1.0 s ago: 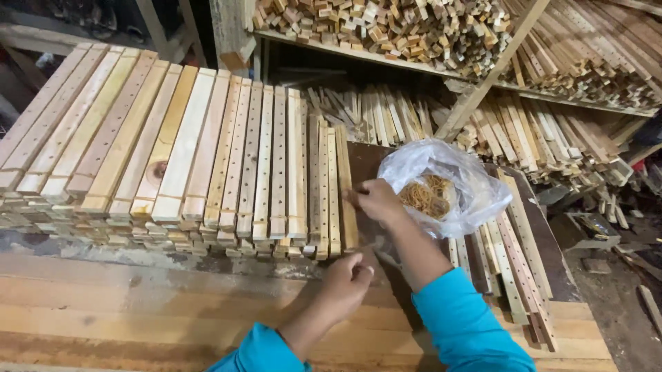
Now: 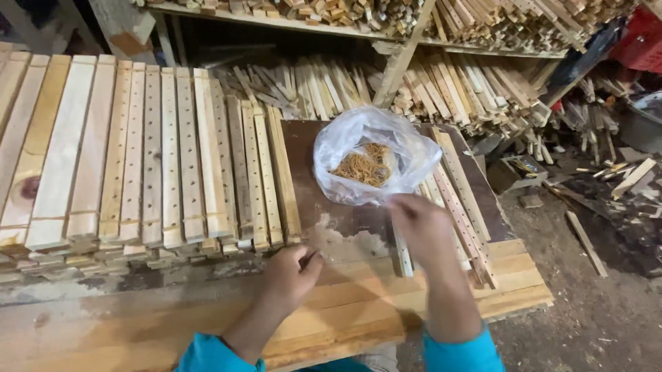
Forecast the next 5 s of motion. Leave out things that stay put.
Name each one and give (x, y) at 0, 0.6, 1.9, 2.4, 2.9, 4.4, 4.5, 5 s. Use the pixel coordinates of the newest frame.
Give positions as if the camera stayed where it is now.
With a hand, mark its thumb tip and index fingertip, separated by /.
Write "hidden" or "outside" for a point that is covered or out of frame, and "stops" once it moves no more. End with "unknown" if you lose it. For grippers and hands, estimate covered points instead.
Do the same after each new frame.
pale wooden strip with drilled holes: hidden (437, 219) (357, 198) (336, 194) (324, 177) (336, 174) (335, 176) (309, 220)
pale wooden strip with drilled holes: hidden hidden (445, 208) (348, 185) (336, 184) (344, 173) (342, 175) (317, 218)
left hand: (321, 256)/(316, 269) (390, 251)/(390, 261) (357, 217)/(362, 215) (344, 208)/(348, 207) (336, 204)/(343, 201) (341, 207)/(354, 206) (342, 208)/(352, 204) (307, 179)/(312, 181)
right hand: (388, 208)/(389, 198) (456, 244)/(448, 256) (457, 260)/(459, 263) (369, 268)/(375, 268) (350, 270)/(342, 281) (353, 268)/(355, 248) (351, 267)/(341, 259) (330, 325)/(343, 259)

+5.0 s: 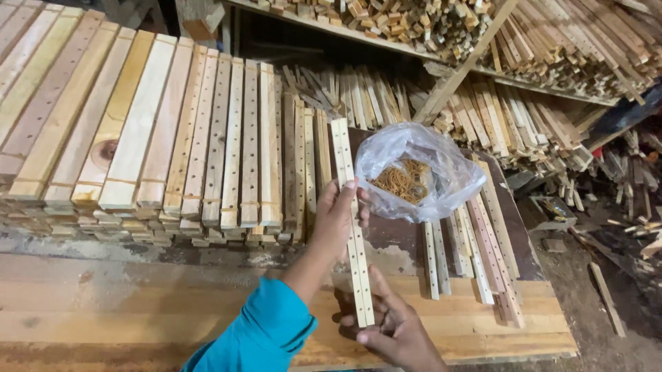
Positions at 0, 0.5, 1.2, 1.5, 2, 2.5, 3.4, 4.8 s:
pale wooden strip with drilled holes: (349, 223) (350, 226) (354, 258) (359, 260) (357, 256) (357, 257) (357, 248) (367, 259)
pale wooden strip with drilled holes: (357, 223) (357, 226) (362, 258) (367, 260) (366, 256) (365, 257) (366, 249) (374, 262)
tan rubber band: hidden hidden hidden hidden hidden (393, 183) (385, 155) (393, 171)
left hand: (354, 184)/(357, 186) (353, 187)/(362, 195) (359, 214)/(366, 222) (368, 214)/(372, 223) (363, 211)/(368, 220) (363, 211)/(367, 220) (369, 201)/(376, 219) (388, 219)/(392, 228)
right hand: (357, 331)/(374, 268) (353, 333)/(368, 275) (415, 181)/(413, 173) (423, 180)/(425, 184) (423, 178)/(419, 178) (405, 181)/(401, 166) (397, 145)/(392, 175) (394, 171)/(393, 161)

